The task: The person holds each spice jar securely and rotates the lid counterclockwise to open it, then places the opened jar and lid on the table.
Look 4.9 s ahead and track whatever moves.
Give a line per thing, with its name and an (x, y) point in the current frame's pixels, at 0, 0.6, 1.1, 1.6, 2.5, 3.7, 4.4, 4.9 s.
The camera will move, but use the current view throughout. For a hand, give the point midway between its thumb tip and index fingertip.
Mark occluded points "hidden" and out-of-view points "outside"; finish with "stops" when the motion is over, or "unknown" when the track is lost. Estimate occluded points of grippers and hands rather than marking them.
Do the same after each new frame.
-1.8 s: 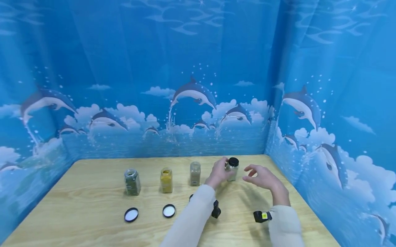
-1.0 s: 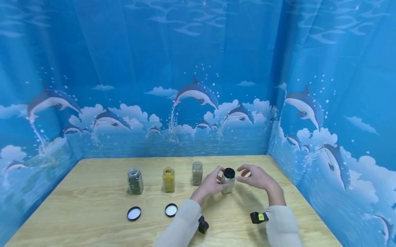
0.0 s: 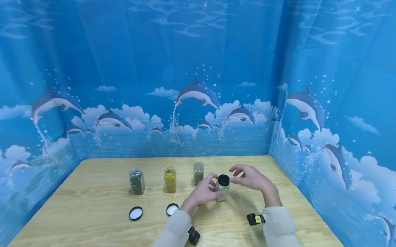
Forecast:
right hand: (229, 177) (229, 177) (227, 178) (224, 181) (221, 182) stops

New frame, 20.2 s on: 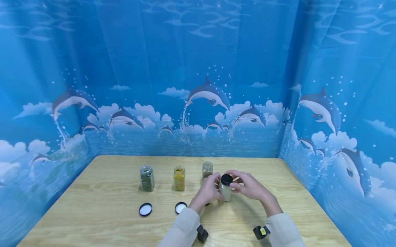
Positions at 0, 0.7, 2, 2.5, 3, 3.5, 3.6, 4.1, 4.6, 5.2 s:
black screw lid: (226, 180) (227, 179) (231, 173) (236, 173) (242, 173) (246, 178) (246, 182) (246, 187) (245, 192) (244, 194)
right hand: (226, 180) (225, 178) (229, 174) (235, 175) (239, 173) (242, 180) (242, 183) (242, 190) (241, 195) (242, 197)

